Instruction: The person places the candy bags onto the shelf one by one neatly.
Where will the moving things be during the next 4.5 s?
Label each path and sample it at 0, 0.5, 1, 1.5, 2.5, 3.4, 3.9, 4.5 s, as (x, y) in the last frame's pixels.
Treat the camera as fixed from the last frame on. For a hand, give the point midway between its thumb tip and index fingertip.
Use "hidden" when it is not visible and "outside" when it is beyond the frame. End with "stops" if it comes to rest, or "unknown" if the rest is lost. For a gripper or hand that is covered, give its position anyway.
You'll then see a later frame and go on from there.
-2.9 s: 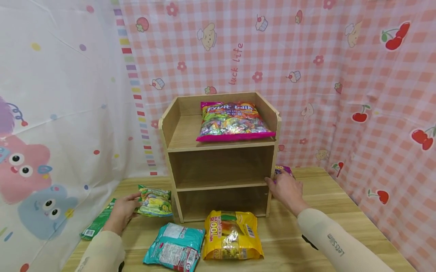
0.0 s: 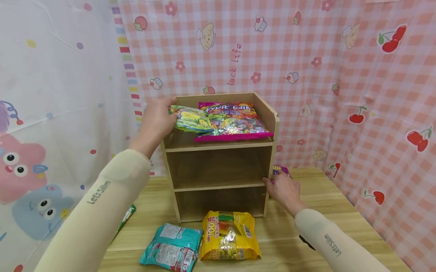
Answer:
left hand: (179, 107) (203, 123) (200, 127) (201, 138) (197, 140) (204, 139) (197, 147) (175, 169)

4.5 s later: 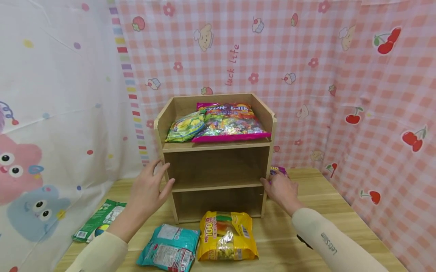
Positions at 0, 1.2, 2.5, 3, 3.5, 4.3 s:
green Fox's candy bag: (102, 221) (109, 220) (114, 220) (114, 211) (126, 202) (145, 213)
left hand: (173, 170) (96, 223) (105, 229) (99, 206) (117, 202) (141, 213)

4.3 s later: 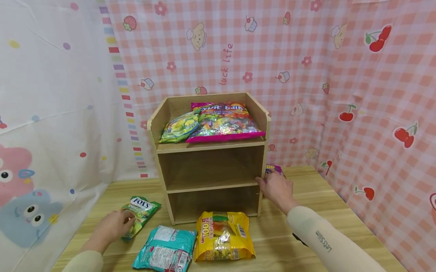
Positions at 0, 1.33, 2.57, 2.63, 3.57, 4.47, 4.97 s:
green Fox's candy bag: (140, 215) (135, 218) (135, 218) (135, 218) hidden (136, 213) (136, 204)
left hand: (137, 216) (121, 217) (120, 223) (121, 223) unknown

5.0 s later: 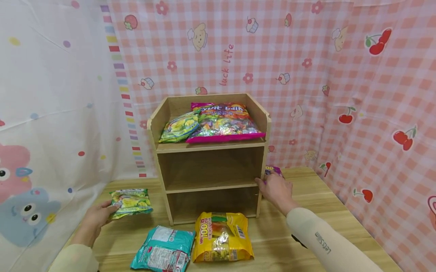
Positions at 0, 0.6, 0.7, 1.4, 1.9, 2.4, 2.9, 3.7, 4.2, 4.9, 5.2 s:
green Fox's candy bag: (135, 203) (135, 191) (134, 189) (125, 171) (143, 174) (181, 185) (188, 178) (189, 177) (187, 176) stops

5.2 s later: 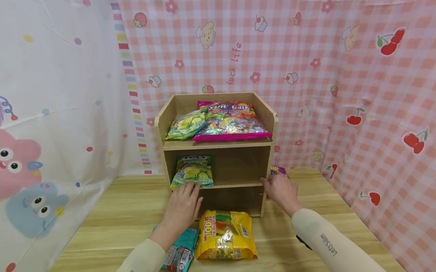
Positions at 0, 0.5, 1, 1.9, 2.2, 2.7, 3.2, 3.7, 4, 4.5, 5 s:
left hand: (201, 187) (202, 188) (203, 189) (206, 186) (208, 190) (206, 190) (199, 191) (187, 196) (180, 196) (171, 190) (169, 175)

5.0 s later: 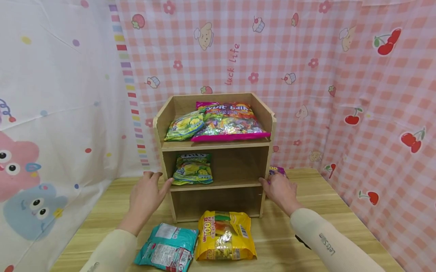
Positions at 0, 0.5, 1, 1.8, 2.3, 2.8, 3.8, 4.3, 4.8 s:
purple grape candy bag: (277, 172) (277, 172) (277, 172) (277, 172) (275, 179) (277, 182) (278, 187) (279, 192) (278, 196)
right hand: (262, 183) (262, 182) (262, 183) (262, 183) (263, 186) (268, 189) (274, 199) (282, 184) (284, 193)

